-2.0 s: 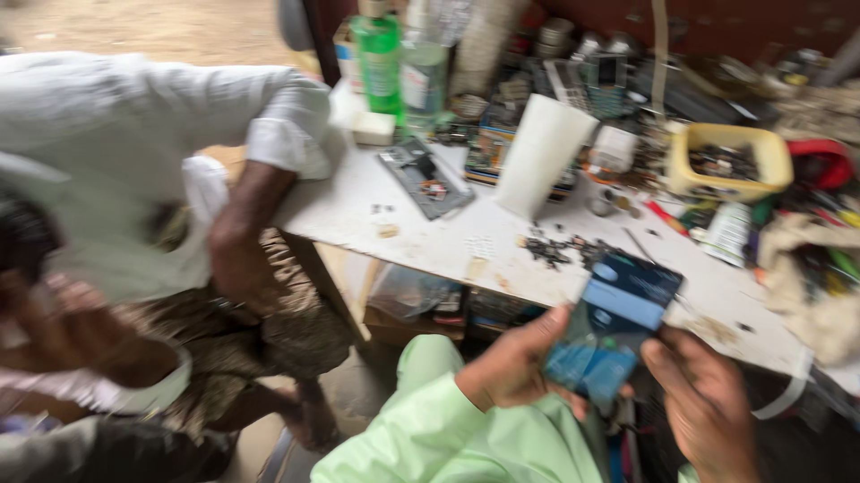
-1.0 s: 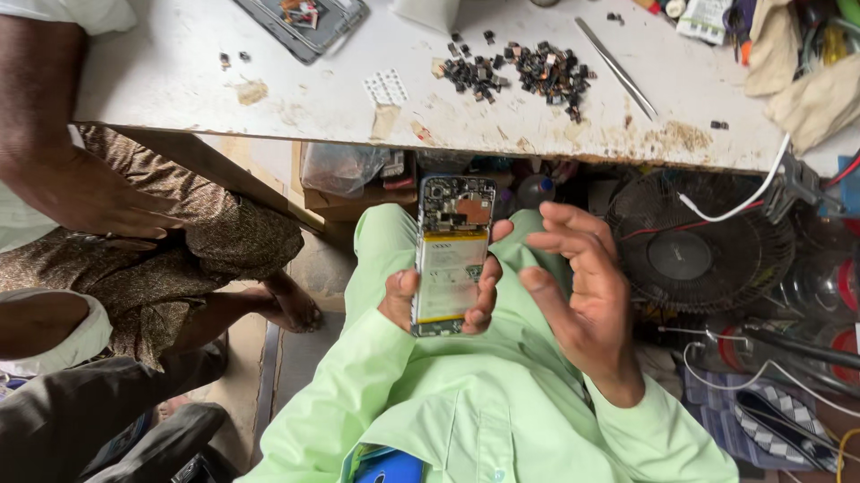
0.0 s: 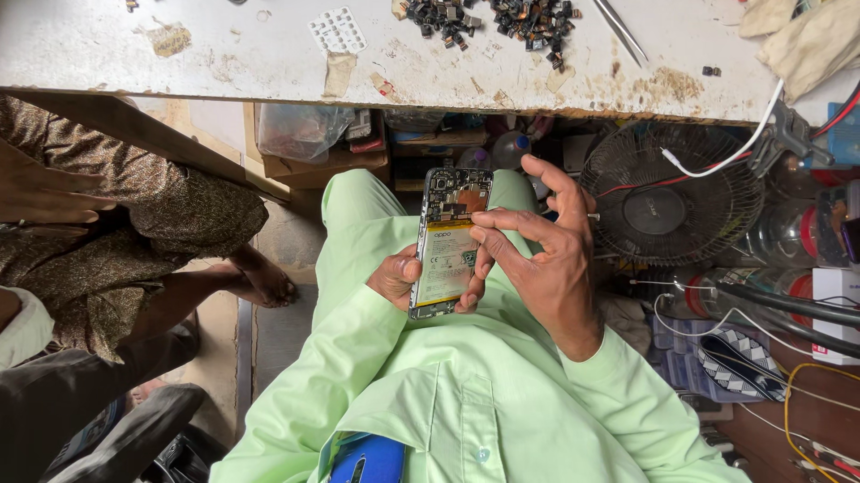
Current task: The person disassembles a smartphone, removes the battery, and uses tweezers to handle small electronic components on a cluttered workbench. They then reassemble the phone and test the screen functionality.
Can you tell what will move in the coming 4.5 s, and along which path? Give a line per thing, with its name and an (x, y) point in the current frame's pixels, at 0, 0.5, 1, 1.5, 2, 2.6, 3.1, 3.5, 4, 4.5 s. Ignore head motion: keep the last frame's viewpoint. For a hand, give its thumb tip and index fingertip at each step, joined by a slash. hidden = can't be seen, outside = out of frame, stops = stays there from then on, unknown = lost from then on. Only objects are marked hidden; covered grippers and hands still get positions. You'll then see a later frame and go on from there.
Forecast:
left hand: (410, 271)/(480, 250) (408, 275)/(484, 255) (411, 280)/(484, 266) (415, 280)/(485, 261) (419, 280)/(479, 259) (451, 280)/(473, 201) (475, 268)/(447, 190) stops
right hand: (482, 238)/(484, 218) (480, 242)/(488, 228) (491, 241)/(510, 194) (486, 234)/(507, 197) (483, 228)/(513, 195) (494, 230)/(516, 187) (472, 246)/(477, 245) stops

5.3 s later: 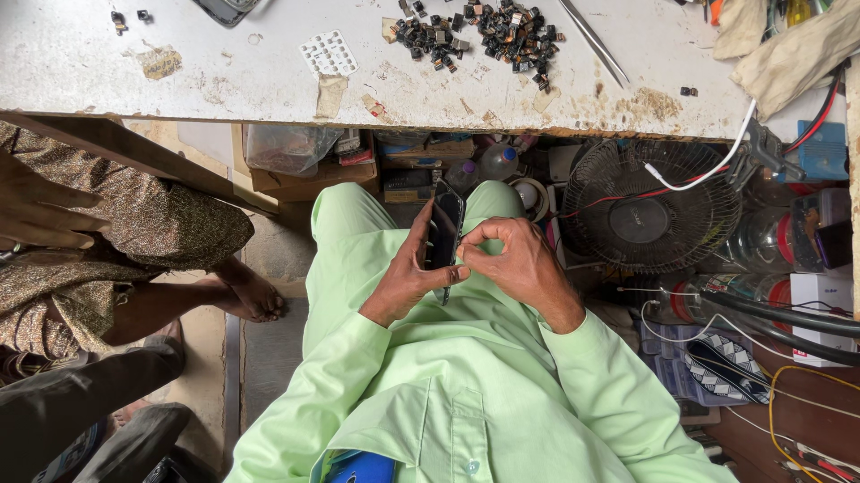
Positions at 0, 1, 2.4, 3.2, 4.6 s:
smartphone with back cover removed: (446, 239) (446, 238) (446, 239) (447, 240) (172, 88)
left hand: (466, 273)/(435, 199) (465, 272)/(437, 197) (466, 273)/(436, 198) (466, 274)/(437, 200) (242, 177)/(119, 63)
right hand: (465, 253)/(466, 250) (466, 251)/(467, 248) (466, 250)/(468, 247) (467, 252)/(468, 250) (498, 264)/(494, 238)

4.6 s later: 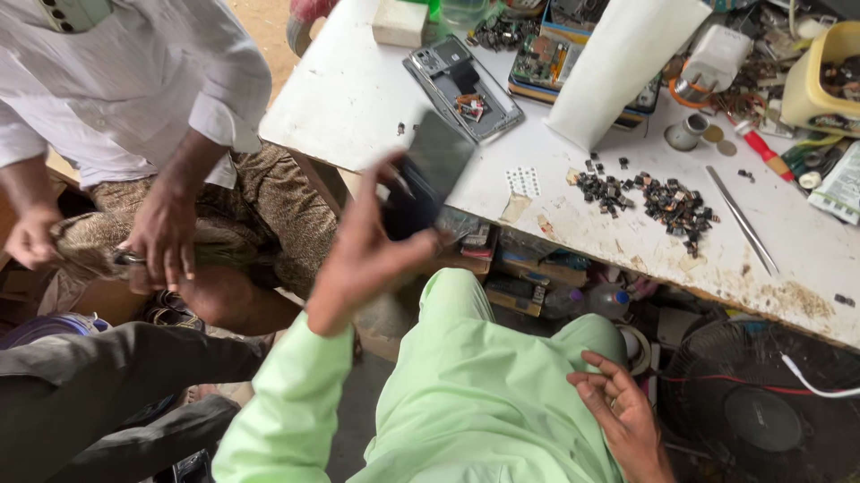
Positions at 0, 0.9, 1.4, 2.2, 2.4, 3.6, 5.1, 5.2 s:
smartphone with back cover removed: (427, 177) hidden hidden hidden hidden hidden (320, 121) (320, 121)
tiny black phone component: (844, 299) (844, 299) (717, 345) (580, 395) (577, 395) (573, 393) (613, 396) (642, 376)
right hand: (584, 383)/(584, 357) (806, 333)/(827, 315) (826, 315)/(834, 307) (585, 407)/(582, 392) (580, 410)/(579, 390) (576, 407)/(575, 390) (626, 399)/(629, 378) (709, 374)/(713, 354)

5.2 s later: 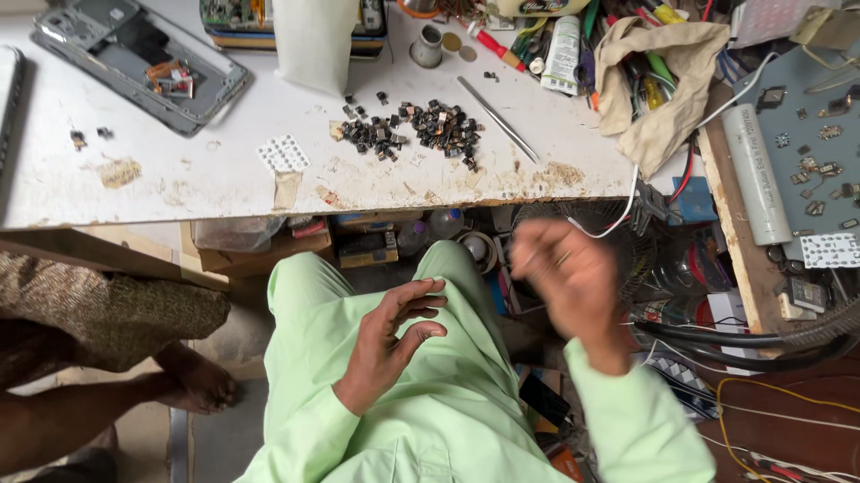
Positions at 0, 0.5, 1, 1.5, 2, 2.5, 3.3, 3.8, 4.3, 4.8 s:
tiny black phone component: (474, 280) (552, 133) (563, 139) stops
white paper pouch: (316, 40) (316, 40) (316, 40) outside outside (343, 78) (368, 93) (367, 87) (358, 81) (322, 64)
bunch of small black phone components: (419, 130) (419, 130) (419, 130) (419, 130) (419, 130) (419, 130) (446, 121) (404, 139) stops
left hand: (437, 328)/(429, 282) (372, 263)/(358, 224) (381, 126)/(240, 19) (354, 141)/(221, 48) (363, 65)/outside (334, 136)/(300, 47) (376, 140)/(339, 55) (377, 141)/(336, 55) (381, 139)/(334, 49) (362, 129)/(312, 43)
right hand: (520, 252)/(518, 233) (560, 122)/(559, 113) (423, 150)/(439, 66) outside outside (449, 166)/(404, 73) (441, 133)/(429, 112) (429, 75)/(417, 51) (388, 66)/outside (322, 34)/outside

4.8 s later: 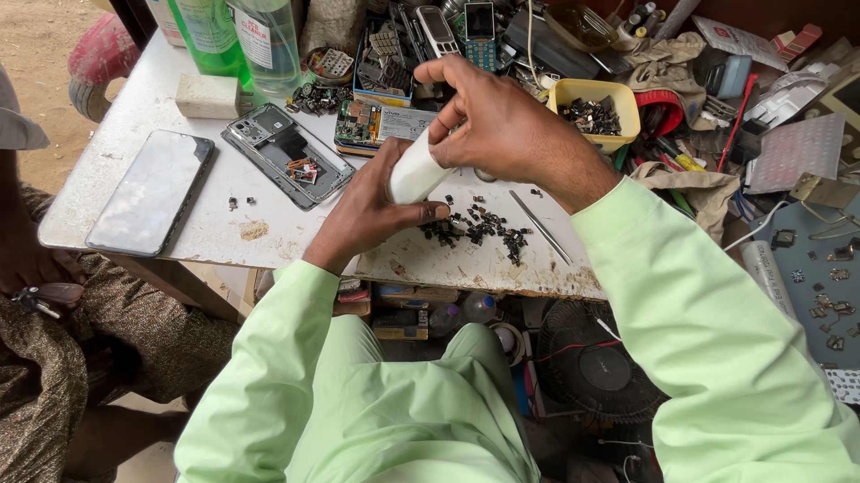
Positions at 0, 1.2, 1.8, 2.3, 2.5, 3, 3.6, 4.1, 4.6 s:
white paper pouch: (419, 169) (422, 171) (433, 179) (440, 191) (439, 194) (439, 193) (434, 189) (425, 181) (428, 168)
left hand: (445, 215)/(418, 156) (433, 214)/(415, 153) (429, 221)/(421, 155) (428, 233)/(432, 169) (428, 233)/(432, 170) (428, 233)/(430, 171) (430, 227)/(423, 167) (429, 221)/(417, 159) (437, 216)/(425, 152)
right hand: (435, 155)/(422, 74) (468, 227)/(469, 188) (468, 240)/(459, 210) (484, 250)/(459, 226) (485, 238)/(471, 218) (491, 217)/(487, 201) (473, 175)/(469, 159) (466, 161)/(448, 150) (447, 140)/(434, 123)

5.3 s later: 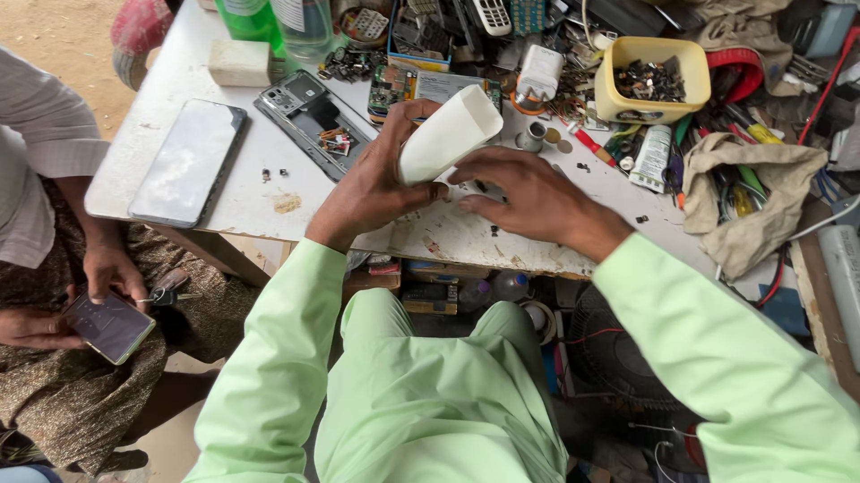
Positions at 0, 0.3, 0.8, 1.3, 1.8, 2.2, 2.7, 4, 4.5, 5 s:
white paper pouch: (447, 137) (458, 150) (467, 154) (464, 152) (463, 157) (464, 161) (462, 172) (459, 169) (448, 154) (449, 145)
left hand: (442, 196)/(439, 113) (444, 202)/(450, 120) (451, 205)/(457, 121) (448, 202)/(454, 121) (448, 205)/(454, 121) (444, 209)/(457, 128) (443, 219)/(460, 143) (440, 217)/(458, 142) (447, 211)/(451, 135) (448, 208)/(445, 127)
right hand: (465, 207)/(457, 179) (495, 201)/(488, 191) (550, 233)/(551, 185) (508, 201)/(514, 160) (480, 219)/(480, 191) (492, 226)/(477, 203) (524, 238)/(485, 214) (507, 158)/(501, 145) (479, 133)/(481, 105) (480, 110)/(481, 66)

